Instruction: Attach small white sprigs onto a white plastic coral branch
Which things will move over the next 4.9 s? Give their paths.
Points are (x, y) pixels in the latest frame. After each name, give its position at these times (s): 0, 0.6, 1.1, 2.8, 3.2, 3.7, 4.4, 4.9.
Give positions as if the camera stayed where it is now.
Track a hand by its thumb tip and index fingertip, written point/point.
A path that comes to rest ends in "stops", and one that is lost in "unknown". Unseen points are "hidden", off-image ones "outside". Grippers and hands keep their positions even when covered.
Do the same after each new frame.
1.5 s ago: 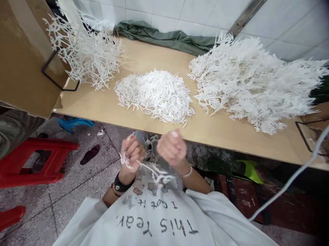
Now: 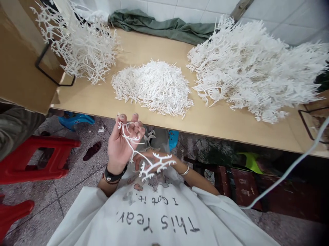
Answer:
white plastic coral branch: (141, 154) (150, 148) (164, 153) hidden (279, 140) (301, 158) (300, 166) (237, 178)
left hand: (118, 118)/(127, 119) (123, 142)/(134, 141) (141, 177)/(154, 160) (157, 152)/(166, 158) (158, 148)/(159, 153) (209, 148)/(220, 156) (263, 144)/(256, 140) (199, 158)/(192, 152)
right hand: (143, 175)/(134, 168) (151, 148)/(146, 157) (194, 126)/(184, 140) unknown

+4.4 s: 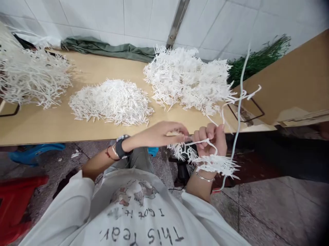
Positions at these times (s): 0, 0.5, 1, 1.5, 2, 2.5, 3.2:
white plastic coral branch: (210, 149) (172, 172) (134, 171) (128, 164) (123, 157) (121, 160) (94, 177)
left hand: (188, 138)/(189, 136) (148, 163)/(145, 158) (131, 156)/(138, 157) (129, 158)/(137, 157) (122, 152)/(123, 148) (118, 160)/(122, 152) (88, 176)/(91, 155)
right hand: (223, 124)/(211, 141) (205, 154)/(189, 169) (152, 203)/(153, 202) (127, 172)/(138, 164) (119, 165)/(127, 156) (122, 163)/(137, 171) unknown

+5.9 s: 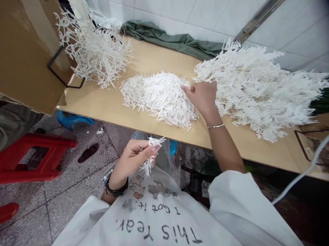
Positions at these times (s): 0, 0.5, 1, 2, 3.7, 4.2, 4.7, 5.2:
white plastic coral branch: (152, 152) (153, 160) (149, 162) (136, 176) hidden (157, 159) (177, 162) (149, 154)
left hand: (156, 146)/(150, 162) (159, 161)/(152, 173) (154, 167)/(148, 177) (130, 165)/(117, 184) unknown
right hand: (183, 85)/(194, 93) (153, 162)/(165, 167) (155, 154)/(170, 164) (256, 137)/(246, 149) (191, 154)/(195, 153) (165, 160)/(170, 167) (186, 148)/(190, 159) (239, 91)/(234, 105)

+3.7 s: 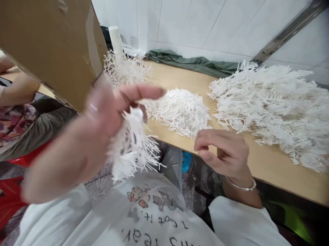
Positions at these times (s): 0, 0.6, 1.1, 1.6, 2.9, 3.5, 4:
white plastic coral branch: hidden (165, 160) (185, 167) (158, 157) (152, 165) (146, 150) (150, 144)
right hand: (192, 152)/(197, 153) (172, 163)/(177, 171) (193, 154)/(198, 167) (247, 106)/(245, 118) (174, 163)/(191, 171) (204, 116)/(207, 126) (189, 95)/(197, 96)

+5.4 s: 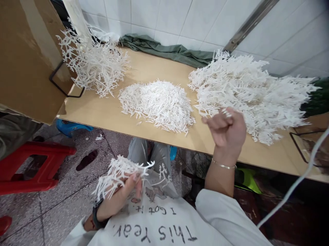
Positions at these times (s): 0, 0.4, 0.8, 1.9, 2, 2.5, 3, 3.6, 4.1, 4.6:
white plastic coral branch: (125, 175) (144, 154) (149, 154) (135, 181) (128, 169) (140, 156) (145, 157) (141, 168) (153, 165) (155, 172)
left hand: (138, 170)/(141, 194) (157, 154)/(157, 168) (160, 156)/(160, 169) (133, 187)/(120, 206) (124, 174)/(115, 196) (145, 160)/(138, 179) (151, 161)/(144, 178) (143, 173)/(138, 192) (156, 171)/(149, 186) (157, 176)/(144, 192)
right hand: (214, 111)/(217, 129) (180, 88)/(189, 94) (159, 135)/(166, 127) (264, 124)/(259, 140) (282, 93)/(273, 119) (176, 104)/(178, 104) (153, 158)/(167, 161) (239, 95)/(231, 107) (162, 138)/(161, 137) (157, 156)/(165, 162)

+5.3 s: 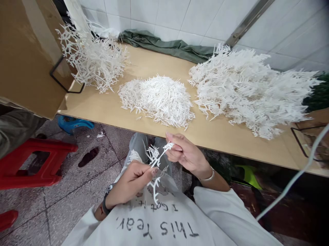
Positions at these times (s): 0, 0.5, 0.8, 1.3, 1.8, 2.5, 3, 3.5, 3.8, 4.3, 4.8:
white plastic coral branch: (155, 166) (139, 176) (149, 160) (148, 152) (152, 149) (148, 172) (155, 152) (153, 156) (152, 157) (151, 156) (159, 172)
left hand: (155, 170)/(138, 180) (140, 177)/(126, 195) (153, 167)/(143, 183) (152, 158)/(147, 175) (156, 155)/(144, 168) (150, 169)/(137, 188) (159, 157)/(152, 171) (158, 162)/(147, 175) (157, 156)/(149, 173) (160, 154)/(154, 162) (161, 168)/(148, 171)

